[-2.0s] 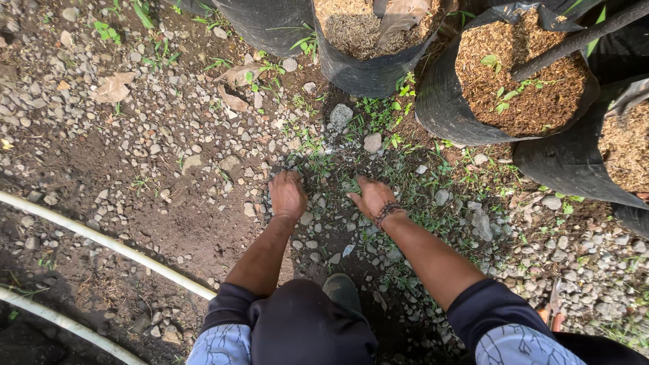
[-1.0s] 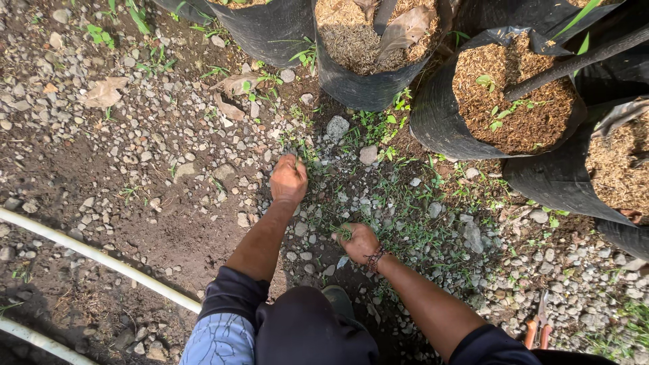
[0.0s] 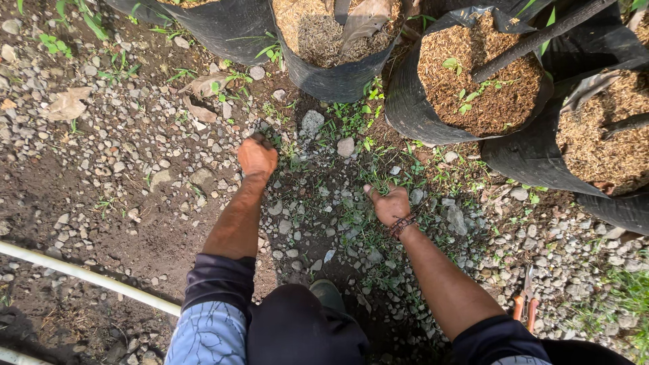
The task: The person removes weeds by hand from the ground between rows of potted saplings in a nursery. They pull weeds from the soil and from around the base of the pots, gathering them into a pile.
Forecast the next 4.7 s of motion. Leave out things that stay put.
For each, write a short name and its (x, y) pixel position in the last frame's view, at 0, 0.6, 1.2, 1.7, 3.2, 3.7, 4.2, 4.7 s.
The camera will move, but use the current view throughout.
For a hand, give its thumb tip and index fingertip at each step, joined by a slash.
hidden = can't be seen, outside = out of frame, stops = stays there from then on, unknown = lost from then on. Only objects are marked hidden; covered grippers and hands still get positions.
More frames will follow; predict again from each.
bunch of small grassy weeds: (383, 188) (369, 201) (365, 199) (375, 211) (389, 217) (397, 194) (400, 175) (375, 169)
small clump of weeds with dark soil: (266, 136) (285, 149) (275, 150) (322, 188) (338, 208) (345, 196) (352, 184) (358, 173)
left hand: (274, 145)/(272, 143) (291, 152)/(289, 142) (286, 162)/(275, 159) (332, 193)/(327, 194) (348, 208)/(349, 206) (347, 225)/(355, 216) (351, 229)/(355, 224) (355, 180)/(357, 168)
right hand: (367, 187)/(381, 195) (355, 202)/(367, 208) (352, 200)/(367, 203) (365, 222)/(376, 208) (393, 231)/(385, 215) (386, 201)/(402, 184) (387, 181)/(402, 190) (378, 181)/(389, 179)

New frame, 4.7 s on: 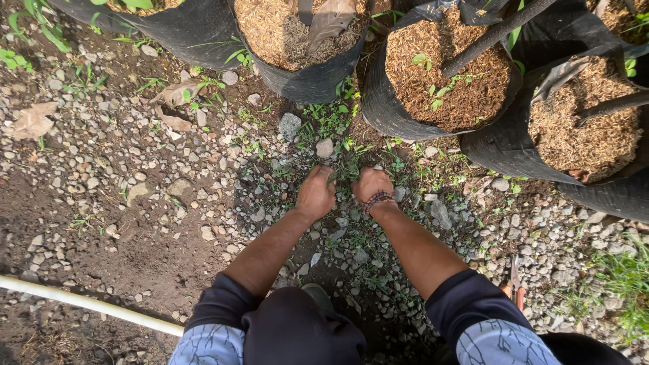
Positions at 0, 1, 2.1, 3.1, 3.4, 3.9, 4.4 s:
bunch of small grassy weeds: (351, 170) (359, 180) (405, 174) (448, 187) (429, 199) (480, 237) (463, 264)
small clump of weeds with dark soil: (333, 176) (337, 187) (356, 204) hidden hidden hidden hidden
left hand: (330, 184)/(331, 171) (344, 191)/(340, 187) (370, 205)/(360, 198) (445, 214)/(429, 189) (427, 250)/(399, 218) (427, 248)/(426, 235) (418, 231)/(411, 218)
right hand: (354, 183)/(366, 180) (362, 183)/(363, 179) (408, 178)/(408, 170) (448, 197)/(453, 174) (439, 202)/(431, 186) (479, 258)/(472, 225) (481, 266)/(460, 261)

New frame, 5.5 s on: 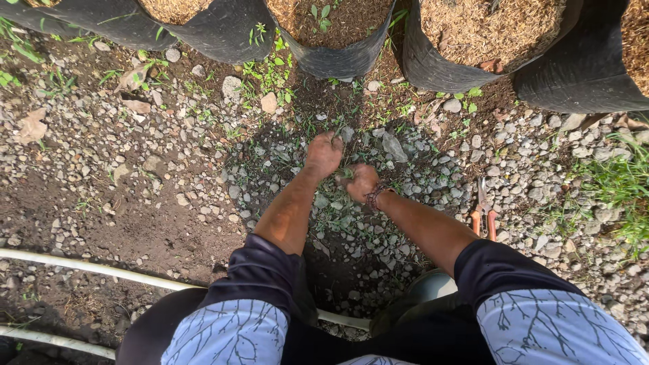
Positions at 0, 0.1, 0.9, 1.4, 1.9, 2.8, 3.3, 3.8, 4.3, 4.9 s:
bunch of small grassy weeds: (346, 175) (338, 191) (499, 148) hidden hidden hidden hidden hidden hidden hidden
small clump of weeds with dark soil: (335, 140) (333, 135) hidden hidden (280, 8) (149, 39) (221, 35) (214, 43) (218, 39) (208, 24)
left hand: (337, 142)/(336, 142) (337, 136)/(332, 135) (445, 149)/(437, 145) (350, 76)/(346, 69) (288, 5)/outside (161, 37)/(161, 23) (229, 36)/(230, 28) (222, 45)/(223, 38) (227, 39)/(229, 33) (220, 21)/(222, 12)
right hand: (333, 186)/(340, 180) (329, 197)/(332, 182) (512, 158)/(518, 165) (415, 134)/(401, 119) (441, 134)/(453, 127) outside outside outside outside outside

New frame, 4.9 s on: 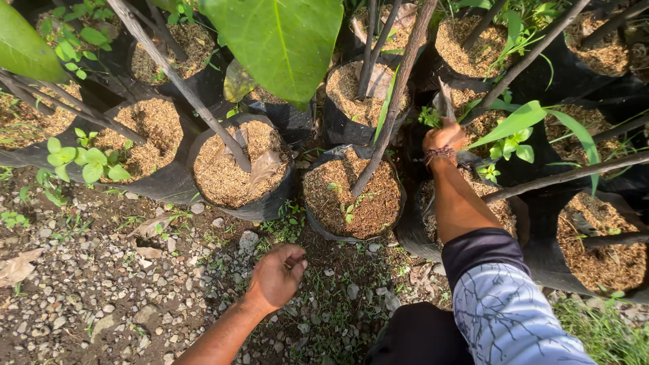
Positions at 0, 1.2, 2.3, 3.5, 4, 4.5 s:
small clump of weeds with dark soil: (291, 263) hidden (374, 232) (377, 246) (376, 243) (383, 258)
bunch of leafy weeds with a broad grass blade: (512, 136) (569, 122) (584, 74) (504, 178) (580, 287) hidden
left hand: (304, 263)/(303, 252) (430, 217)/(421, 186) (384, 233)/(382, 220) (389, 245)/(387, 236) (389, 242)/(389, 232) (397, 257)/(395, 247)
right hand: (442, 126)/(441, 122) (556, 127)/(566, 121) (617, 57)/(602, 63) (494, 166)/(493, 170) (569, 284)/(563, 281) (576, 267)/(575, 267)

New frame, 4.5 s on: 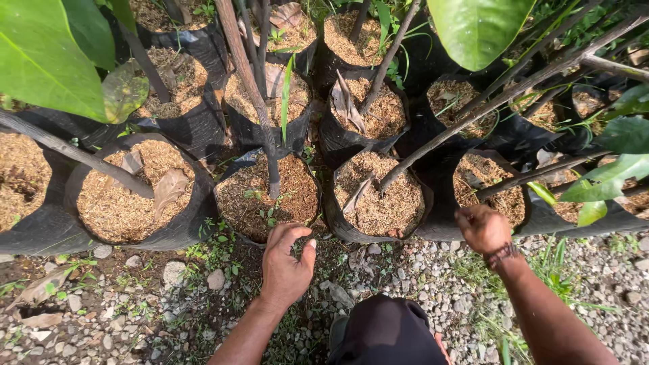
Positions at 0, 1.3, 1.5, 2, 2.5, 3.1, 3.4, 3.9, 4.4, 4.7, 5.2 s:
small clump of weeds with dark soil: (299, 246) (321, 225) (322, 217) (321, 217) (322, 219) (312, 225) (264, 223) (134, 281) outside outside outside
left hand: (312, 243)/(308, 233) (332, 221)/(330, 214) (331, 212)/(329, 205) (331, 214)/(330, 207) (330, 215)/(328, 207) (321, 221)/(319, 212) (272, 223)/(269, 213) (145, 282)/(139, 271) outside outside outside
right hand: (467, 214)/(467, 214) (442, 108)/(445, 108) (467, 101)/(467, 101) (463, 90)/(463, 90) (466, 83)/(466, 82) (482, 83)/(482, 80) (489, 120)/(488, 115) (400, 274)/(405, 273) (96, 314)/(102, 298) outside outside

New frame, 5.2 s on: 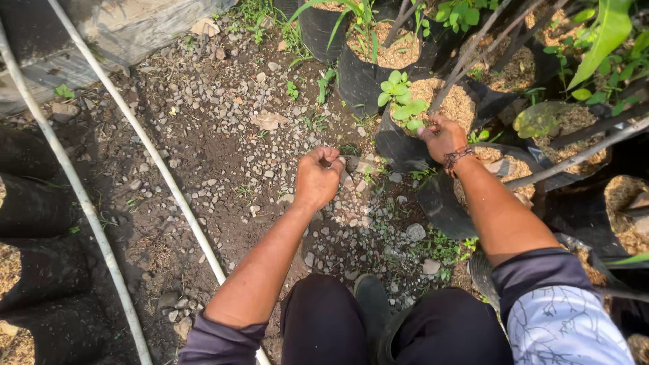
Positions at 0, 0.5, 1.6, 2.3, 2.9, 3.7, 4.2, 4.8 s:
round-leaved weed: (403, 102) (407, 97) (434, 107) (430, 80) (430, 103) (407, 56) (387, 47) (430, 49)
long-bladed grass weed: (360, 18) (360, 18) (360, 18) (360, 18) (360, 18) outside outside outside
left hand: (342, 158)/(339, 156) (347, 156)/(345, 155) (315, 72)/(304, 71) (342, 46)/(335, 47) (335, 8)/outside outside (338, 6)/outside outside
right hand: (415, 130)/(426, 119) (420, 103)/(421, 97) (435, 90)/(439, 82) (412, 56)/(415, 57) (415, 71)/(418, 69) (369, 11)/(377, 13) (360, 12)/(360, 12) (395, 19)/(402, 23)

